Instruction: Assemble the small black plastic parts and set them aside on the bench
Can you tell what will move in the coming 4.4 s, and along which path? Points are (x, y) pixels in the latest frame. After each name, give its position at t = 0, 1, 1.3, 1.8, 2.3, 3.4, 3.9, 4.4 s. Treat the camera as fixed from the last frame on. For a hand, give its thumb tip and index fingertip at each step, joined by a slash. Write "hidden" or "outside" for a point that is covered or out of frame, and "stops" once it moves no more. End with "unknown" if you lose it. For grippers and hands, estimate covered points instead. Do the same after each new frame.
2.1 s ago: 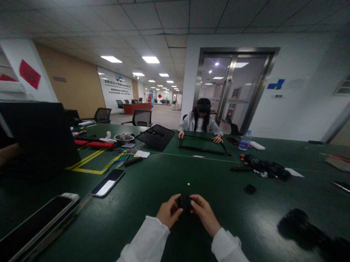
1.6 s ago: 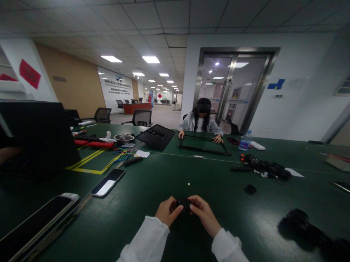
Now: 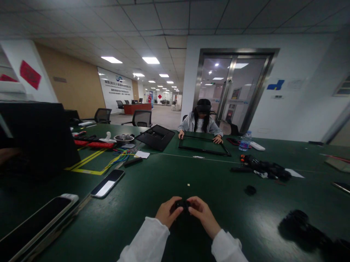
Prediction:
left hand: (181, 207)/(181, 200) (182, 208)/(179, 207) (178, 201)/(177, 212) (182, 215)/(182, 194) (182, 210)/(180, 203) (179, 214)/(183, 196) (183, 209)/(179, 207) (180, 207)/(180, 198)
right hand: (190, 208)/(188, 203) (190, 206)/(189, 202) (190, 207)/(188, 202) (193, 200)/(190, 199) (192, 205)/(189, 201) stops

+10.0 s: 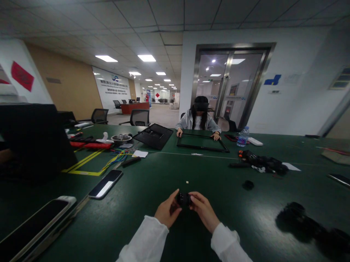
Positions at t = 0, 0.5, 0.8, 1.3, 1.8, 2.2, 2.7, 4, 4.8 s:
left hand: (178, 209)/(179, 191) (181, 208)/(178, 202) (178, 202)/(176, 209) (179, 209)/(178, 198) (178, 204)/(177, 193) (174, 199)/(177, 195) (178, 209)/(180, 193) (177, 208)/(178, 194) (178, 203)/(178, 194)
right hand: (192, 197)/(189, 196) (190, 201)/(187, 197) (189, 208)/(187, 199) (190, 200)/(187, 196) (190, 201)/(187, 196) (188, 207)/(187, 199) (191, 198)/(189, 196) (191, 199)/(188, 196) (189, 201)/(187, 197)

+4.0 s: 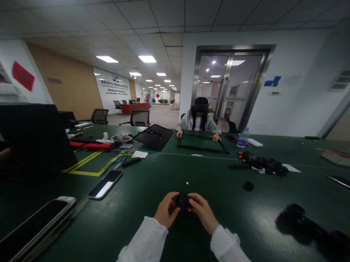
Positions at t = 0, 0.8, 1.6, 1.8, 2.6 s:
left hand: (177, 209)/(178, 194) (178, 205)/(178, 195) (180, 207)/(178, 201) (178, 202)/(177, 205) (177, 208)/(180, 194)

